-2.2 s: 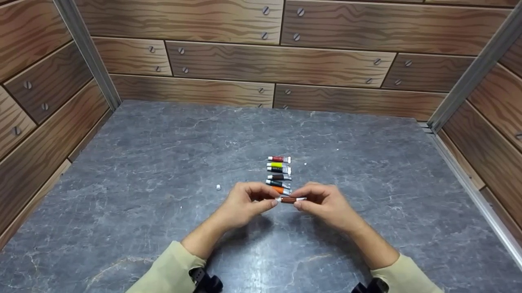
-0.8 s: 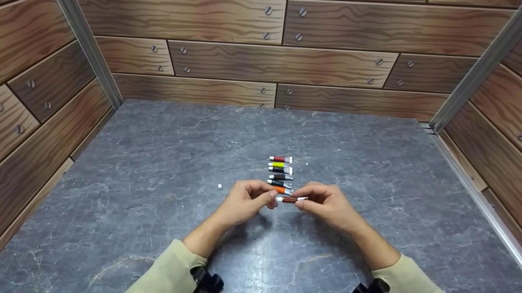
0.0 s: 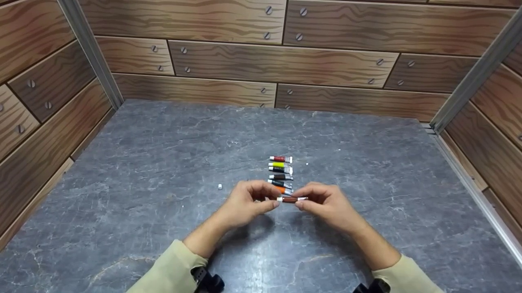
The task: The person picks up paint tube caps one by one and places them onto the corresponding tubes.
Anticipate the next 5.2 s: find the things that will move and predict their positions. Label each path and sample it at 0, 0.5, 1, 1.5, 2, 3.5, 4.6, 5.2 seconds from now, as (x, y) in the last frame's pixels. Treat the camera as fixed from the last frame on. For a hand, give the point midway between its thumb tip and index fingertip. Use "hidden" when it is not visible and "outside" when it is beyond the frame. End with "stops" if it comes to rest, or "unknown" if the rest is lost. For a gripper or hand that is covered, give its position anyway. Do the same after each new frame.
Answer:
brown paint tube: (292, 199) (293, 199) (293, 199) (292, 201) (288, 203) (281, 200) stops
left hand: (287, 202) (285, 197) (287, 201) (286, 204) (285, 206) (278, 200) (259, 179) (240, 175)
right hand: (301, 202) (301, 202) (301, 202) (300, 204) (300, 204) (294, 202) (325, 181) (319, 188)

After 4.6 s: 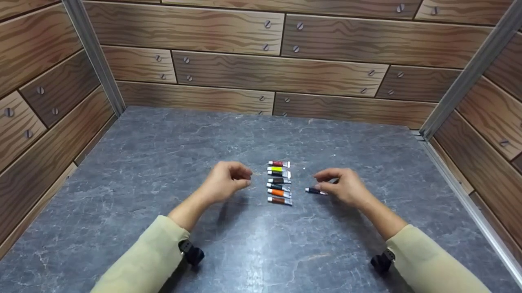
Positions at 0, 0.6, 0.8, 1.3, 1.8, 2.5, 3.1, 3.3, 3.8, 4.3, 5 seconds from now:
dark blue paint tube: (316, 191) (314, 190) (314, 190) (316, 190) (314, 191) (310, 193) (308, 192) (307, 191) (307, 192) (308, 193) (298, 196)
small white tube cap: (221, 190) (221, 190) (221, 190) (221, 190) (221, 190) (223, 190) (225, 188) (231, 189) (248, 190) (268, 191) (271, 195)
left hand: (259, 183) (241, 178) (237, 179) (232, 183) (230, 190) (232, 193) (234, 192) (234, 191) (252, 190) (275, 194) (281, 199)
right hand: (321, 185) (316, 192) (316, 193) (317, 194) (313, 196) (309, 197) (308, 197) (308, 197) (309, 196) (310, 196) (304, 199)

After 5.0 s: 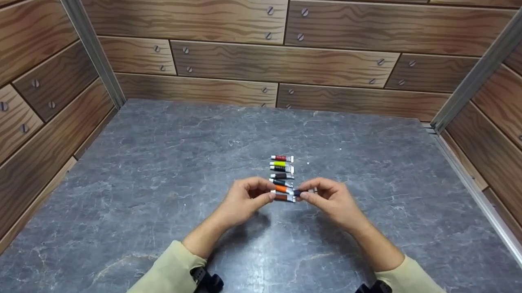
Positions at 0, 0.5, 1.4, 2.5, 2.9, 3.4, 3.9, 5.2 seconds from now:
small white tube cap: (273, 192) (277, 195) (281, 197) stops

